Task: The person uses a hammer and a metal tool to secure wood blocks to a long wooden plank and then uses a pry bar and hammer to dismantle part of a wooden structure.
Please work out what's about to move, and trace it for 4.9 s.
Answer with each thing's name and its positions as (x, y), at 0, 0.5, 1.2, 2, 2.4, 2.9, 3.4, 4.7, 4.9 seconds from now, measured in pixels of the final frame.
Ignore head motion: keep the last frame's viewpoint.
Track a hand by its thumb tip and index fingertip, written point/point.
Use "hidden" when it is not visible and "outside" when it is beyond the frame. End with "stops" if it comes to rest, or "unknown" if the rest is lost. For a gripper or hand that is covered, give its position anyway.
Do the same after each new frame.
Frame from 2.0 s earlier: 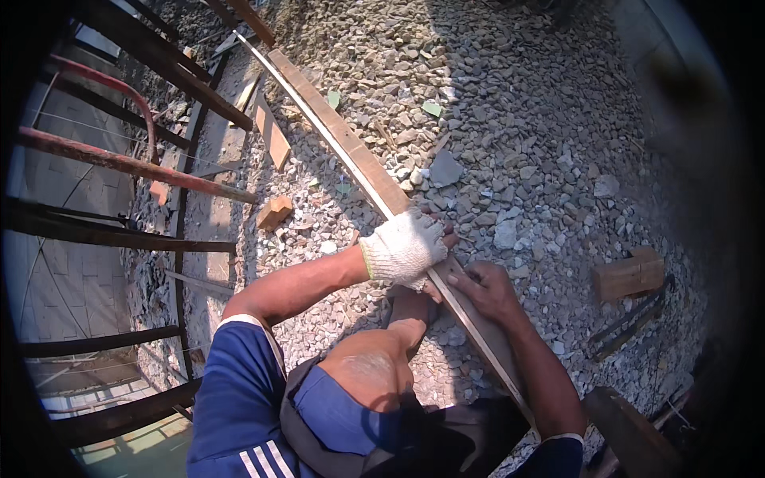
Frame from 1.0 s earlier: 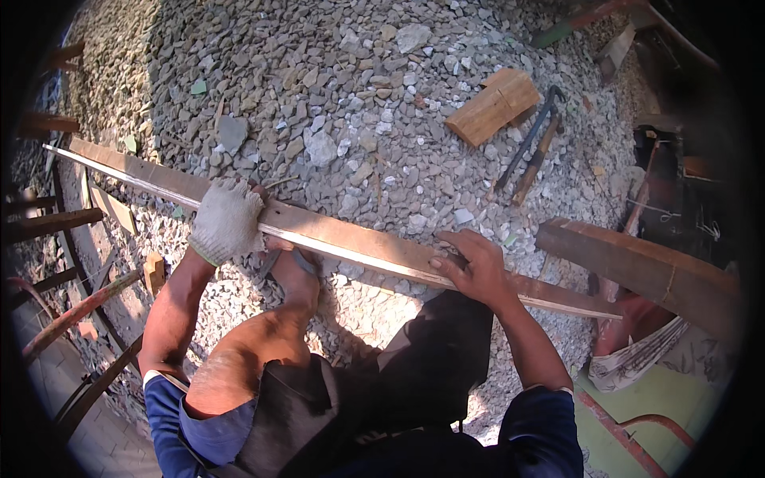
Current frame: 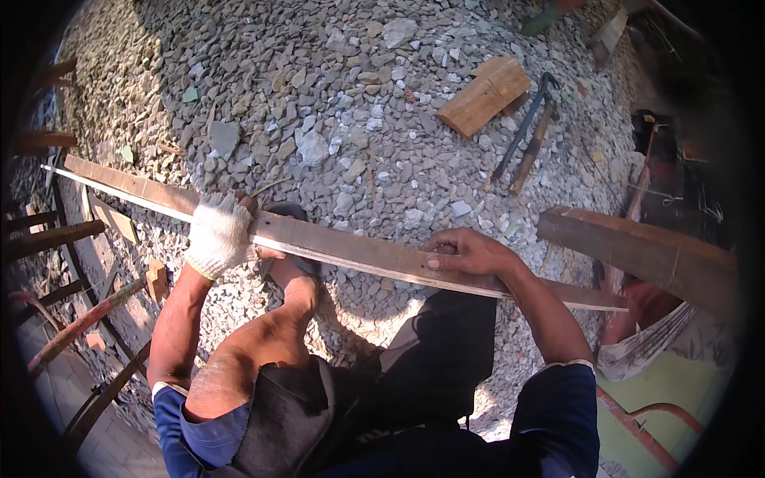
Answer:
long wooden plank with batten: (335, 249) (335, 249) (333, 247) (337, 237) (300, 220) (268, 203) (281, 217) (337, 227) (343, 227)
left hand: (275, 256)/(247, 208) (275, 253)/(246, 213) (272, 251)/(248, 209) (344, 260)/(325, 208) (364, 226)/(343, 206) (361, 228)/(330, 204) (355, 227)/(327, 203) (353, 249)/(322, 205) (359, 246)/(328, 205)
right hand: (427, 266)/(430, 261) (428, 276)/(429, 270) (426, 277)/(428, 264) (405, 258)/(418, 232) (410, 251)/(425, 223) (414, 254)/(433, 227) (412, 253)/(428, 227) (402, 253)/(415, 227) (400, 249)/(414, 223)

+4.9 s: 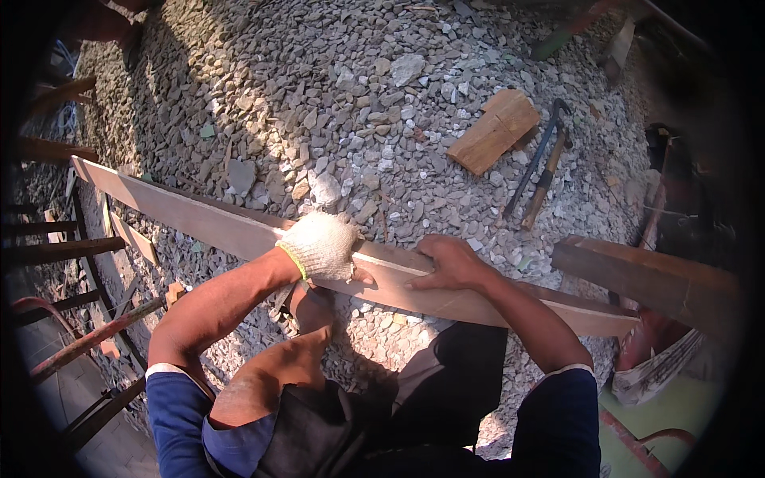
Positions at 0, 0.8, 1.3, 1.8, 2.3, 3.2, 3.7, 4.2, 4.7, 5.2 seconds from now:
long wooden plank with batten: (356, 265) (347, 297) (350, 298) (346, 289) (349, 280) (278, 242) (303, 240) (317, 254) (330, 265) (351, 272)
wood block with cross piece: (495, 131) (443, 201) (414, 252) (395, 240) (412, 243) stops
left hand: (370, 284)/(341, 243) (338, 309)/(304, 269) (340, 306)/(303, 265) (347, 296)/(309, 252) (350, 276)/(321, 238) (404, 318)/(436, 243) (405, 314)/(431, 237) (416, 288)/(417, 241) (422, 259)/(408, 248) (412, 261)/(400, 256)
right hand: (411, 286)/(425, 261) (457, 234)/(460, 200) (436, 276)/(431, 246) (416, 292)/(423, 252) (415, 279)/(420, 256) (427, 253)/(429, 243) (432, 241)/(430, 228) (452, 230)/(442, 229) (424, 233)/(421, 226) (433, 235)/(431, 231)

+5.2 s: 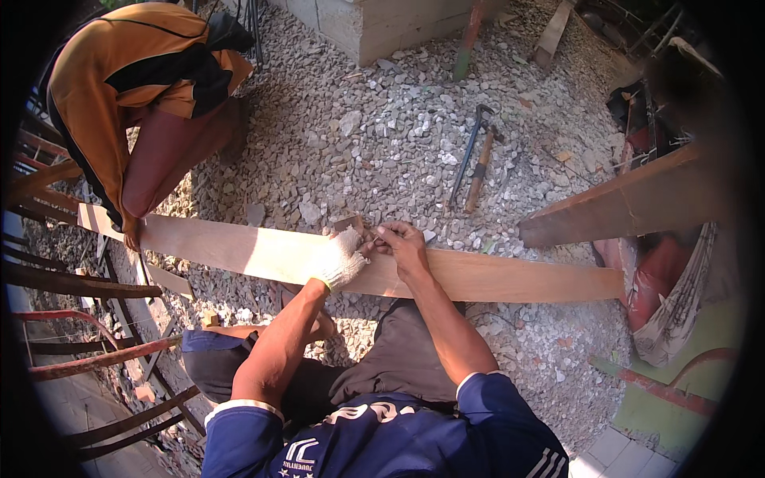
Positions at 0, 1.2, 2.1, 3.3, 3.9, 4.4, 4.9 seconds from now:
long wooden plank with batten: (329, 261) (324, 261) (325, 262) (313, 261) stops
wooden-handled hammer: (480, 168) (505, 186) (437, 316) (418, 275) (422, 270) (409, 262) (446, 295)
left hand: (369, 247)/(362, 245) (362, 242)/(361, 243) (365, 272)/(369, 261) (364, 253)/(366, 244) (348, 226)/(337, 234) stops
right hand: (381, 226)/(381, 225) (494, 222)/(492, 224) (431, 329)/(429, 334) (418, 293)/(431, 290) (421, 289)/(432, 282) (407, 276)/(418, 271) (443, 284)/(433, 296)

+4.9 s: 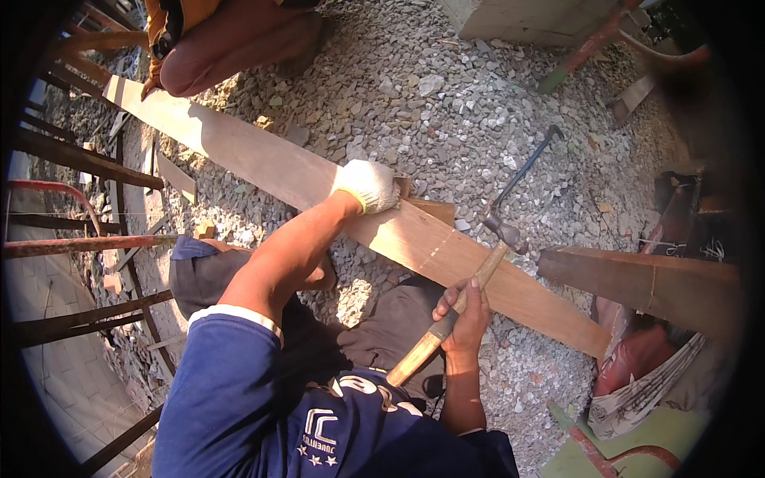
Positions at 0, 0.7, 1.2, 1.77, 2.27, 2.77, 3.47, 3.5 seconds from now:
long wooden plank with batten: (347, 203) (349, 203) (352, 204) (350, 205) (348, 207) (351, 206) (325, 182) (321, 183)
wooden-handled hammer: (469, 293) (446, 278) (449, 242) (502, 255) (554, 271) (493, 270) (444, 278) (440, 282)
right hand: (475, 282)/(460, 290) (443, 268)/(435, 275) (442, 264)/(455, 258) (481, 280)/(481, 280) (516, 303)/(501, 298) (464, 290)/(471, 295) (438, 294)/(443, 301) (436, 299)/(441, 304)

